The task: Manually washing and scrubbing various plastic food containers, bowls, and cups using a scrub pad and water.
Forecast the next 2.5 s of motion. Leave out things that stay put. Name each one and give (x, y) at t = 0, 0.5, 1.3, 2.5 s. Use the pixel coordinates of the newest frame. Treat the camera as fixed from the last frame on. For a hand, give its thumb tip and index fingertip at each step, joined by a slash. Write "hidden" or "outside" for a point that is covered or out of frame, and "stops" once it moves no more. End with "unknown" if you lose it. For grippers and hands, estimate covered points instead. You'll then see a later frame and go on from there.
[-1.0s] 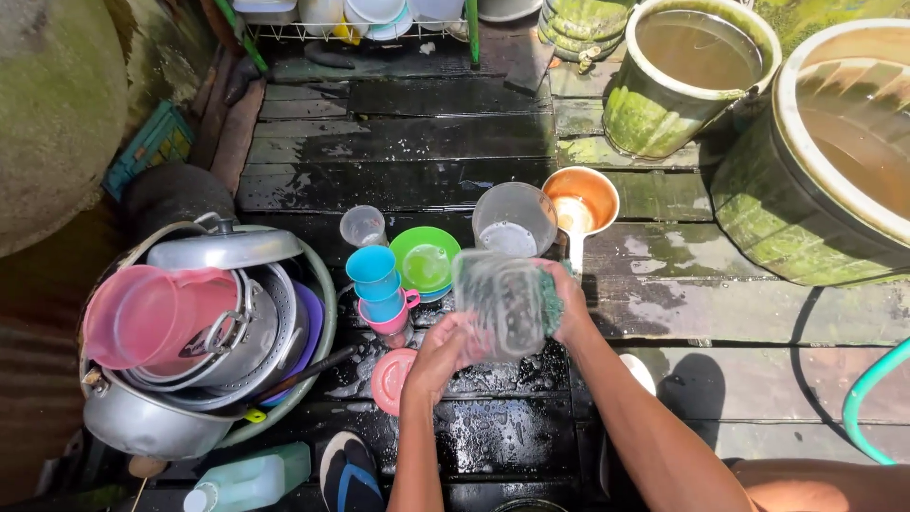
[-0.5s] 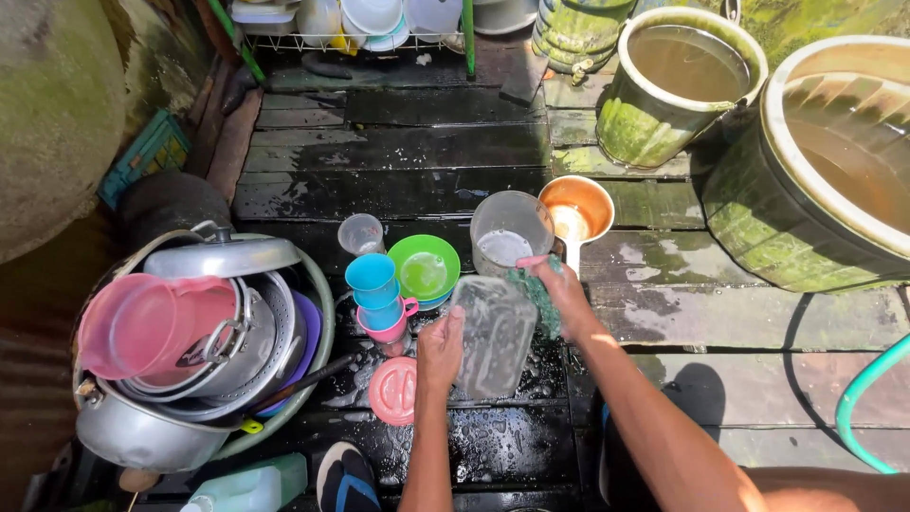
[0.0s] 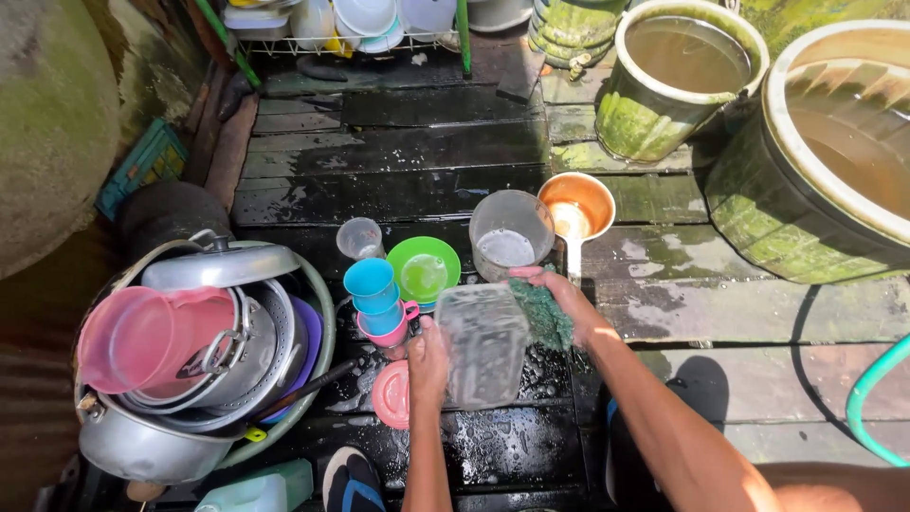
clear rectangular plastic container: (482, 344) (513, 353) (517, 373) (490, 375)
green scrub pad: (542, 313) (543, 325) (521, 325) (538, 310)
left hand: (423, 320)/(440, 356) (483, 312)/(490, 323) (473, 311)/(477, 341) (467, 334)/(460, 349)
right hand: (536, 274)/(516, 268) (504, 284)/(514, 309) (477, 288)/(478, 300) (548, 291)/(561, 287)

